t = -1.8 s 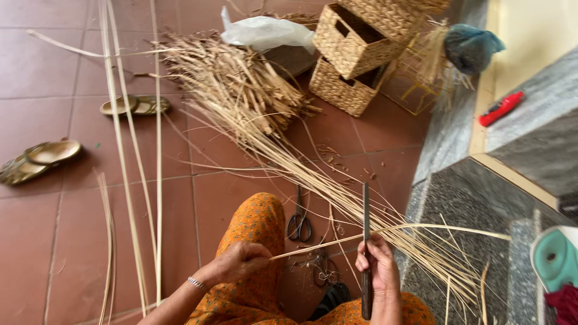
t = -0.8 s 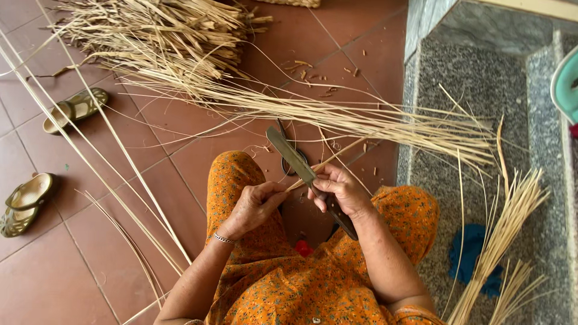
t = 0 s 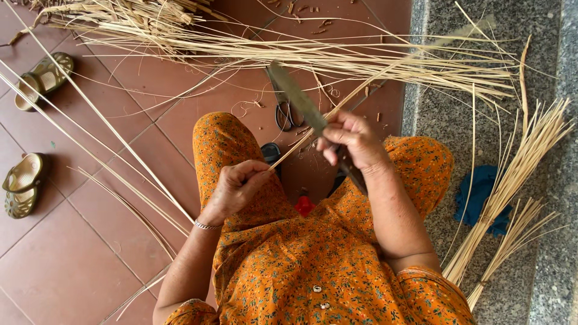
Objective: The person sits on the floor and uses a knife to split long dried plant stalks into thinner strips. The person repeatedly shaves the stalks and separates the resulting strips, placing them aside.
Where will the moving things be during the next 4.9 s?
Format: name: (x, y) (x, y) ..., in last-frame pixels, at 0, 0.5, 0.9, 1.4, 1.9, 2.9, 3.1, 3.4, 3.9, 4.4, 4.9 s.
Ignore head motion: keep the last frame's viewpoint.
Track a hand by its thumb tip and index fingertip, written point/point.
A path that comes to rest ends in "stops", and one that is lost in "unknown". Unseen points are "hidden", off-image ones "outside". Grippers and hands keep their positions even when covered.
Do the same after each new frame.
long knife with dark wooden handle: (320, 126) (331, 120) (333, 118) (327, 122) (384, 84) (357, 96) (363, 100) (378, 93) (403, 91) (379, 98) (278, 136)
long thin pale plant strip: (294, 149) (298, 150) (273, 164) (240, 190) (178, 225) (39, 244) (82, 211) (84, 208) (73, 224) stops
long thin pale plant strip: hidden hidden hidden hidden hidden hidden hidden hidden (206, 88) (188, 58) (261, 120)
left hand: (269, 175)/(270, 171) (243, 193)/(247, 189) (239, 190)/(242, 184) (279, 166)/(277, 164) (226, 177)/(226, 175) (158, 157)/(157, 151) (189, 148)/(188, 147) (202, 140)/(199, 132) (224, 95)/(224, 86) (194, 65)/(195, 69) (244, 136)/(244, 132)
right hand: (325, 132)/(321, 130) (340, 122)/(335, 119) (334, 123)/(331, 119) (330, 129)/(326, 124) (385, 88)/(382, 84) (360, 98)/(360, 86) (364, 98)/(367, 78) (381, 93)/(385, 73) (406, 101)/(413, 73) (383, 103)/(373, 106) (281, 132)/(267, 116)

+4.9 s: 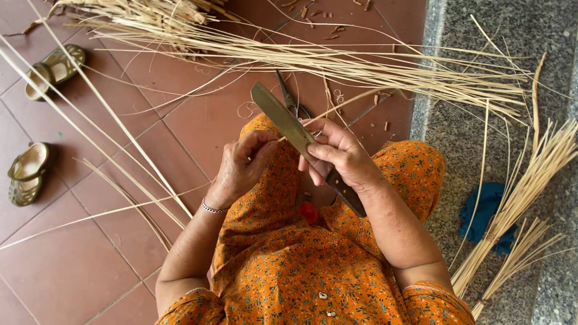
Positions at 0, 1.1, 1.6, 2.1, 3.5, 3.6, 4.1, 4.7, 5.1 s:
long knife with dark wooden handle: (310, 149) (364, 110) (315, 140) (370, 117) (414, 111) (361, 129) (362, 122) (427, 118) (407, 121)
long thin pale plant strip: (294, 131) (293, 131) (338, 101) (324, 121) (264, 132) (285, 128) (288, 139) (179, 107) (22, 44)
left hand: (275, 146)/(274, 141) (160, 197)/(163, 194) (289, 141)/(289, 133) (240, 156)/(244, 151) (266, 137)/(271, 132) (282, 134)/(287, 127) (282, 144)/(285, 139) (172, 113)/(177, 112) (65, 9)/(80, 17)
right hand: (314, 145)/(301, 127) (367, 108)/(365, 101) (316, 135)/(310, 126) (373, 116)/(372, 106) (412, 104)/(410, 97) (369, 124)/(364, 108) (364, 119)/(361, 112) (436, 108)/(433, 100) (413, 107)/(412, 94)

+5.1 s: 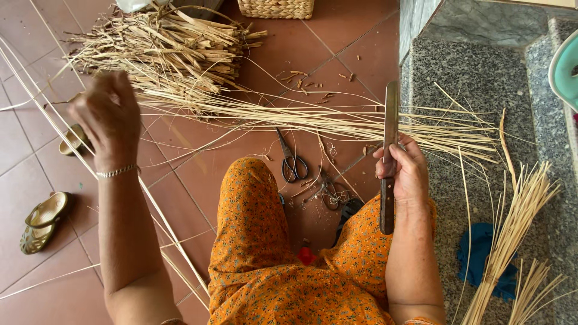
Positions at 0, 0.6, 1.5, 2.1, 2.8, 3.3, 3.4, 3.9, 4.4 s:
long knife with dark wooden handle: (389, 157) (327, 175) (299, 162) (295, 168) (312, 157) (325, 154) (323, 153) (329, 150) (316, 165)
long thin pale plant strip: (72, 101) (294, 156) (295, 154) (298, 149) (305, 148) (307, 147) (308, 146) (307, 145) (304, 156)
left hand: (109, 75)/(119, 81) (285, 164)/(290, 163) (219, 211)/(221, 209) (221, 198)/(216, 177) (232, 198)/(233, 194) (201, 207)/(203, 203) (197, 206)/(199, 204) (209, 202)/(197, 174) (269, 176)/(268, 172)
right hand: (393, 145)/(391, 134) (333, 173)/(321, 147) (302, 160)/(298, 152) (297, 167)/(292, 160) (315, 155)/(312, 146) (326, 150)/(325, 142) (327, 150)/(325, 142) (329, 150)/(328, 139) (318, 163)/(315, 152)

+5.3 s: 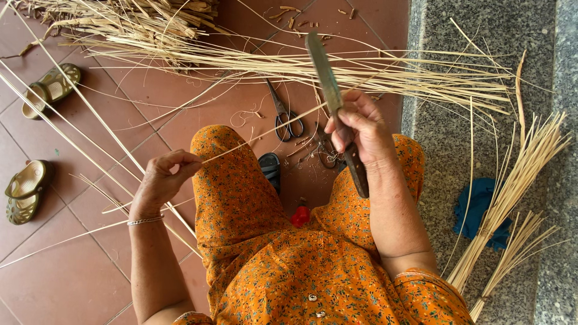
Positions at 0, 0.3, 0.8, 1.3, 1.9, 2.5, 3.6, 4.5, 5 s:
long knife with dark wooden handle: (338, 114) (358, 107) (404, 91) (426, 90) (281, 131) (311, 122) (292, 140) (339, 110) (374, 99)
long thin pale plant strip: (262, 135) (256, 139) (243, 135) (206, 149) (271, 101) (329, 81) (315, 95) (263, 145) (253, 145)
left hand: (201, 167)/(200, 162) (181, 175)/(182, 171) (175, 163)/(175, 159) (154, 159)/(154, 155) (246, 119)/(245, 118) (263, 146)/(265, 141) (269, 146)/(270, 142) (202, 188)/(205, 182) (158, 198)/(163, 192)
right hand: (342, 112)/(341, 99) (364, 104)/(362, 93) (407, 88)/(408, 78) (440, 88)/(444, 78) (283, 129)/(270, 108) (313, 120)/(306, 103) (294, 134)/(288, 127) (344, 106)/(345, 100) (379, 95)/(381, 88)

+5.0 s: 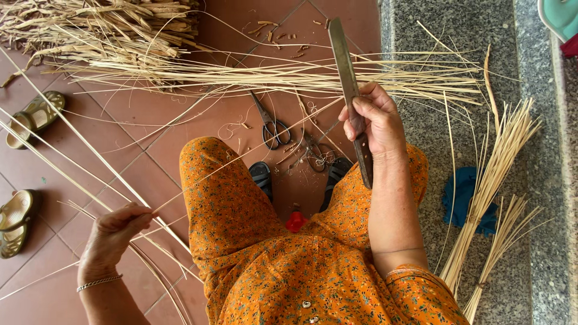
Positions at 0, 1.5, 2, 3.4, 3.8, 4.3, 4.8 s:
long knife with dark wooden handle: (353, 103) (428, 84) (268, 166) (328, 112) (277, 160) (352, 93) (263, 174)
long thin pale plant strip: (239, 158) (271, 146) (274, 139) (293, 136) (278, 128) (293, 131) (287, 132)
left hand: (149, 219)/(154, 213) (205, 182)/(209, 184) (256, 160)/(261, 158) (180, 221)/(188, 219) (241, 173)/(248, 176) (229, 193)/(236, 193) (256, 175)/(261, 170)
right hand: (357, 98)/(358, 92) (438, 71)/(438, 52) (269, 160)/(259, 148) (333, 108)/(330, 105) (282, 155)/(265, 139) (347, 89)/(344, 69) (266, 168)/(254, 160)

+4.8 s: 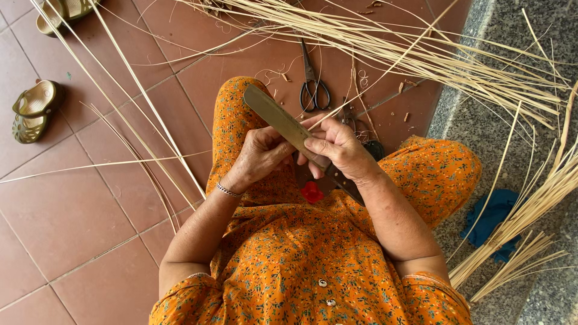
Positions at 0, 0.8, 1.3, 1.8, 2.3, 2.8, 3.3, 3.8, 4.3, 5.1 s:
long knife with dark wooden handle: (305, 144) (296, 154) (323, 129) (366, 98) (332, 124) (370, 108) (391, 110) (405, 114) (423, 103) (441, 91)
long thin pale plant strip: (343, 106) (332, 99) (339, 102) (336, 109) (285, 98) (79, 181) (157, 163) (186, 143) (154, 143) (154, 143)
left hand: (295, 142)/(300, 138) (284, 150)/(290, 151) (276, 161)/(282, 162) (242, 178)/(245, 177) (253, 150)/(255, 146) (26, 195)/(28, 192) (186, 154)/(188, 153) (231, 139)/(236, 141) (281, 35)/(281, 30) (369, 23)/(373, 19)
right hand: (310, 139)/(299, 126) (300, 149)/(292, 143) (328, 125)/(324, 121) (367, 96)/(367, 90) (331, 121)/(323, 99) (373, 104)/(368, 96) (393, 92)/(387, 88) (413, 99)/(405, 88) (433, 93)/(427, 80) (450, 88)/(452, 69)

